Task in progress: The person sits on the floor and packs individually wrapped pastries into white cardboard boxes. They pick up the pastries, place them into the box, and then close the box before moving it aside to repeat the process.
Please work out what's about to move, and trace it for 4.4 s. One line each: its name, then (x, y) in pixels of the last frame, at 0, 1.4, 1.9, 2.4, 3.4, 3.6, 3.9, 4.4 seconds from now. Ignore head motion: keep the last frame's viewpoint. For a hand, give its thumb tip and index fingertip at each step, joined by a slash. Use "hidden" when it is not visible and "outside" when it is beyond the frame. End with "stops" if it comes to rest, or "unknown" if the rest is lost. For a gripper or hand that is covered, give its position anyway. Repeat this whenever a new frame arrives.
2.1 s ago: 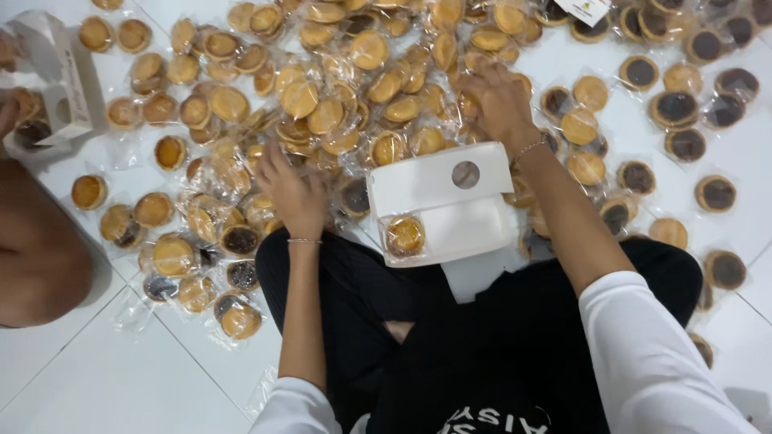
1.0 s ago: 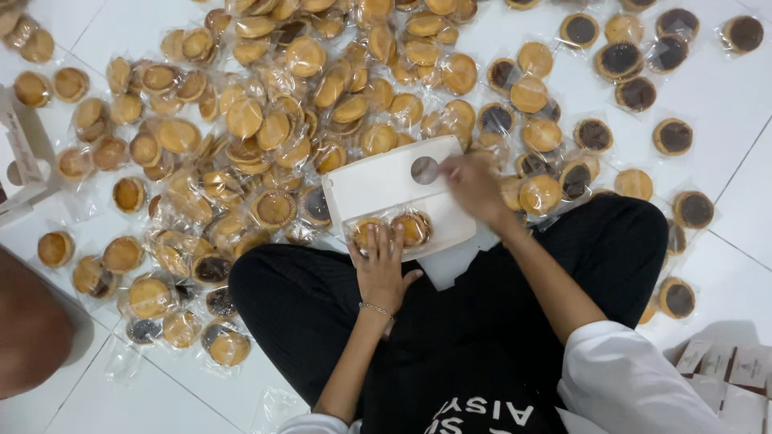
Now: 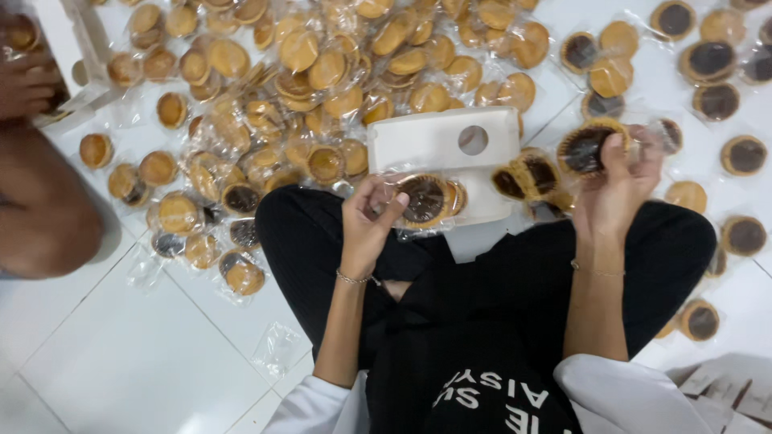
wrapped chocolate pastry: (422, 199) (394, 195) (414, 193) (412, 192) (418, 194) (438, 204) (480, 214) hidden
wrapped chocolate pastry: hidden hidden (671, 194) (671, 194) (625, 168) (663, 151) (499, 211) (499, 197)
left hand: (405, 200)/(403, 186) (424, 195)/(419, 176) (396, 200)/(390, 186) (396, 201)/(388, 184) (407, 193)/(407, 188) (419, 201)/(420, 196) (470, 206)/(456, 189) (459, 231)/(452, 192)

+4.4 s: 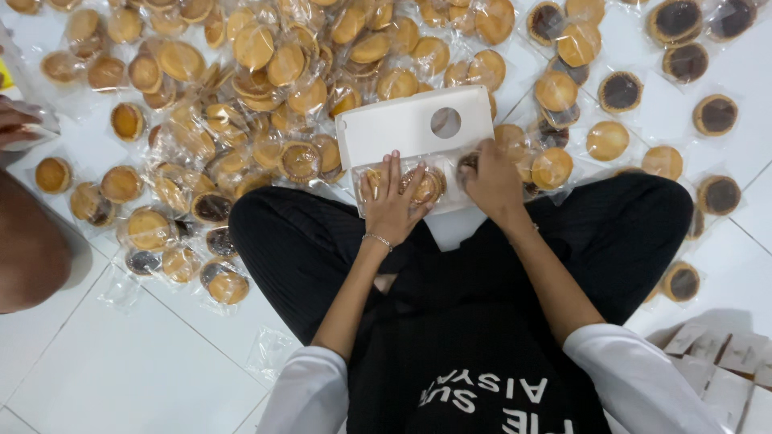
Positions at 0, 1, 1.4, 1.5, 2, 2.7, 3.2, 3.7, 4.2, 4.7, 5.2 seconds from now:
white pastry box with yellow printed lid: (416, 151) (412, 153) (430, 176) (438, 173) (416, 165) (386, 204) outside outside outside hidden hidden
white pastry box with yellow printed lid: hidden hidden hidden hidden hidden hidden hidden hidden outside (502, 178) (434, 155)
wrapped chocolate pastry: hidden hidden hidden hidden hidden hidden hidden (634, 80) (634, 80) (634, 80) (606, 62)
left hand: (435, 211)/(425, 173) (355, 158)/(352, 135) (375, 221)/(378, 171) (405, 232)/(418, 164) (437, 205)/(447, 162) (389, 212)/(373, 194) (377, 178)/(386, 167) (394, 182)/(392, 169) (400, 194)/(402, 183) (441, 231)/(419, 171) (394, 173)/(365, 150)
right hand: (460, 175)/(475, 161) (476, 144)/(471, 129) (511, 183)/(484, 160) (508, 195)/(483, 160) (439, 204)/(432, 153) (433, 256)/(445, 210) outside (677, 125)/(691, 98) outside (472, 173)/(464, 146) (600, 75)/(612, 63)

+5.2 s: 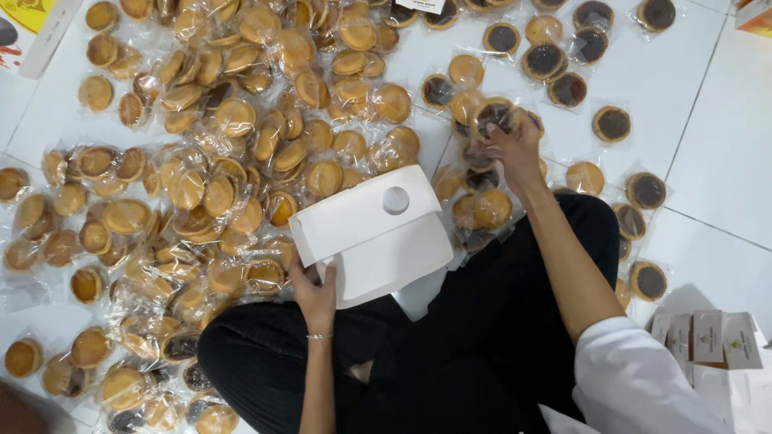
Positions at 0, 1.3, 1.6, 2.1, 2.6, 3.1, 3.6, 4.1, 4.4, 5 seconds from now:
white pastry box with yellow printed lid: (372, 237) (353, 236) (353, 236) (387, 247) (392, 244) (374, 240) (374, 240) (381, 236) (369, 232) (378, 222)
wrapped chocolate pastry: (492, 118) (382, 260) (384, 246) (422, 270) (420, 264) (417, 257) (413, 251) stops
wrapped golden pastry: hidden hidden hidden hidden outside (354, 274) (377, 297) (367, 261) (374, 252) (380, 246)
wrapped golden pastry: hidden hidden hidden hidden hidden (365, 285) (426, 277) hidden hidden hidden
left hand: (336, 269)/(304, 254) (383, 266)/(377, 266) (381, 249)/(372, 258) (415, 262)/(407, 275) (421, 256)/(407, 276) (350, 264)/(357, 242) (362, 299)/(369, 282) (370, 262)/(349, 256) (372, 255)/(349, 253) (108, 199)/(110, 187)
right hand: (486, 136)/(491, 124) (385, 278)/(386, 231) (393, 250)/(409, 222) (339, 116)/(336, 114) (281, 10)/outside (367, 321)/(357, 270) (423, 290)/(420, 267) (424, 262)/(447, 229) (405, 248)/(423, 221) (187, 245)/(177, 218)

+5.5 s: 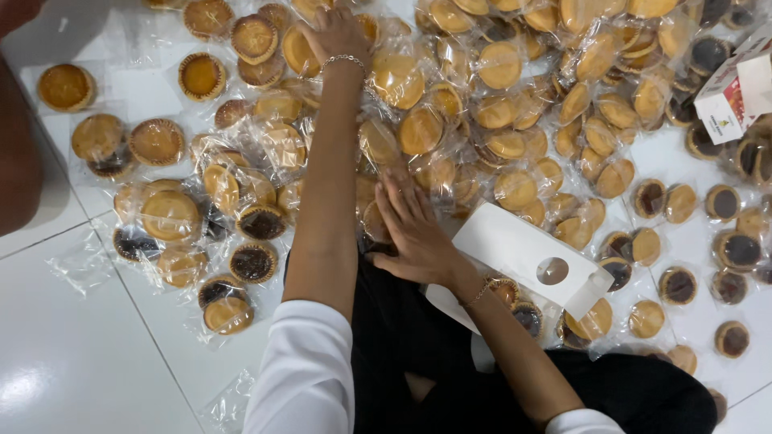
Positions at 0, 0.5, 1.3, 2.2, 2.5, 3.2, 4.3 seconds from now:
white pastry box with yellow printed lid: (521, 275) (521, 275) (521, 275) (521, 275) (528, 283) (508, 295) (515, 296)
wrapped golden pastry: (501, 293) (501, 293) (501, 293) (498, 292) (502, 305) hidden (518, 317)
wrapped golden pastry: (418, 191) (470, 267) (468, 281) (463, 259) (461, 287) hidden hidden
wrapped golden pastry: (314, 10) (359, 19) (418, 248) hidden hidden hidden hidden
left hand: (369, 42)/(342, 18) (368, 49)/(355, 46) (416, 301)/(432, 264) (466, 278)/(451, 236) (468, 313)/(446, 257) (432, 269)/(463, 269) (513, 321)/(542, 284)
right hand: (370, 262)/(376, 193) (463, 267)/(467, 250) (470, 282)/(497, 275) (486, 318)/(498, 290) (507, 332)/(516, 305) (575, 337)/(566, 309) (567, 329)/(572, 311)

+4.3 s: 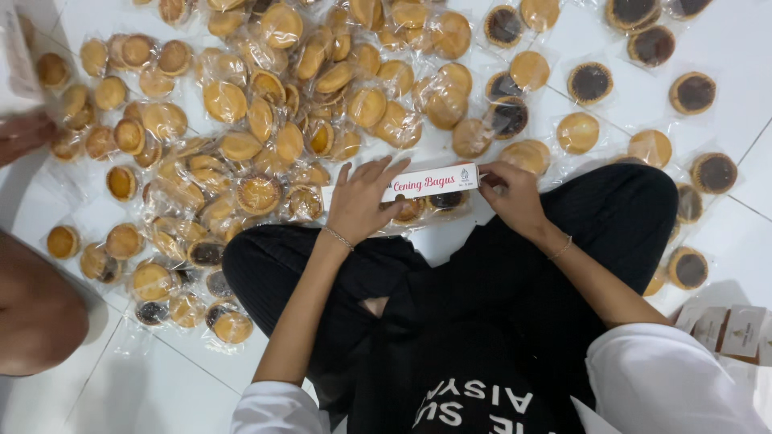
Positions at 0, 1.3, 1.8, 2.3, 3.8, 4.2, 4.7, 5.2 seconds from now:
left hand: (406, 214)/(410, 170) (399, 201)/(415, 190) (417, 238)/(410, 178) (419, 225)/(415, 176) stops
right hand: (482, 192)/(475, 174) (486, 215)/(430, 187) (430, 225)/(409, 178) (419, 223)/(409, 183) stops

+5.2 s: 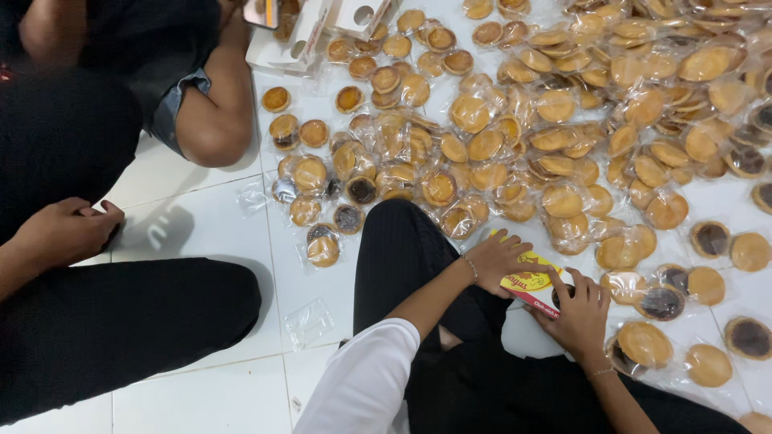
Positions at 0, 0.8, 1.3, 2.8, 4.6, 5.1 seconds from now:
white pastry box with yellow printed lid: (532, 277) (534, 276) (566, 266) outside outside outside
white pastry box with red lettering: hidden hidden hidden hidden outside (549, 253)
left hand: (519, 306)/(559, 275) (517, 306)/(554, 275) (524, 239)/(534, 226) (553, 276)/(567, 251) (502, 277)/(509, 262) (470, 240)/(467, 221)
right hand: (528, 310)/(551, 274) (528, 315)/(552, 272) (582, 316)/(596, 275) (677, 398)/(733, 397) outside (557, 336)/(552, 333)

